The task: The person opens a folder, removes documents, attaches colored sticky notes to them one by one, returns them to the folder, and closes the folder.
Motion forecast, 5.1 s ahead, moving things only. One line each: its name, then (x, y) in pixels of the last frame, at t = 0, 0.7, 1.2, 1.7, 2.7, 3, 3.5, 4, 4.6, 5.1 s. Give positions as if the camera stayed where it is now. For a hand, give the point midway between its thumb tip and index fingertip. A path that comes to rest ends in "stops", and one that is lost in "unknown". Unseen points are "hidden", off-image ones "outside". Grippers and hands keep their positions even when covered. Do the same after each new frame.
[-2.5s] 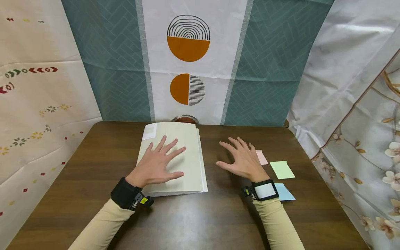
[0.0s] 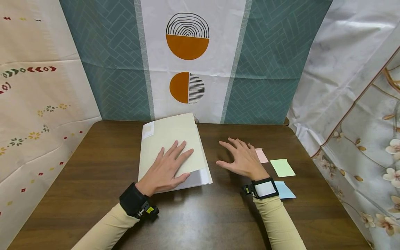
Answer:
left hand: (189, 162) (183, 152) (173, 145) (166, 141) (138, 140) (135, 140) stops
right hand: (217, 153) (217, 153) (217, 153) (217, 153) (216, 153) (215, 154) (206, 161) (200, 167) (204, 173) (205, 175)

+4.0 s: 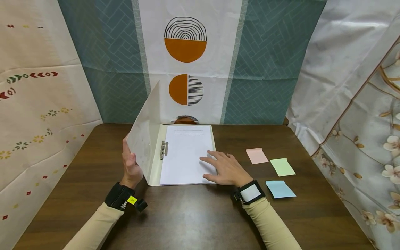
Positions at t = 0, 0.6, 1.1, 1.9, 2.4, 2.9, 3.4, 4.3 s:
left hand: (132, 140) (133, 140) (134, 139) (126, 142) (133, 148) (138, 149) (141, 141) (133, 140)
right hand: (200, 168) (204, 174) stops

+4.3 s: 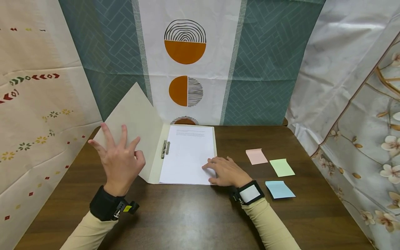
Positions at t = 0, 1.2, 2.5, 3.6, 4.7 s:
left hand: (133, 140) (133, 153) (135, 165) (146, 169) (152, 175)

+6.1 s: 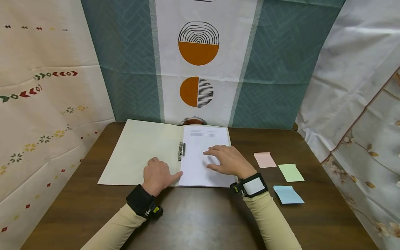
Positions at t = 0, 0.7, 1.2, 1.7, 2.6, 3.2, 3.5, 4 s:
left hand: (168, 177) (173, 178) (174, 177) (175, 178) (175, 180) (175, 180) (175, 179) (175, 175)
right hand: (205, 161) (189, 161) (182, 164) (181, 160) (182, 165) stops

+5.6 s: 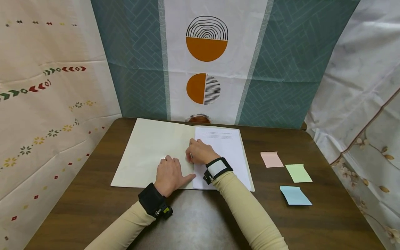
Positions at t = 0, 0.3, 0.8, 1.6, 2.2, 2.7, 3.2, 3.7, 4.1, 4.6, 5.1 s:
right hand: (189, 163) (189, 163) (189, 162) (189, 162) (189, 162) (188, 162) (188, 160) (188, 158) (188, 157) (186, 155) (186, 151)

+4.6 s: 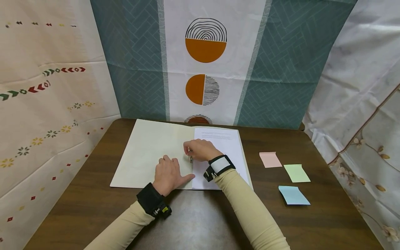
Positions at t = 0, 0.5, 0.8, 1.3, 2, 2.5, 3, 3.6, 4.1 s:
right hand: (186, 155) (185, 151) (186, 147) (188, 143) (188, 138) (189, 135) (189, 135) (188, 137) (190, 139)

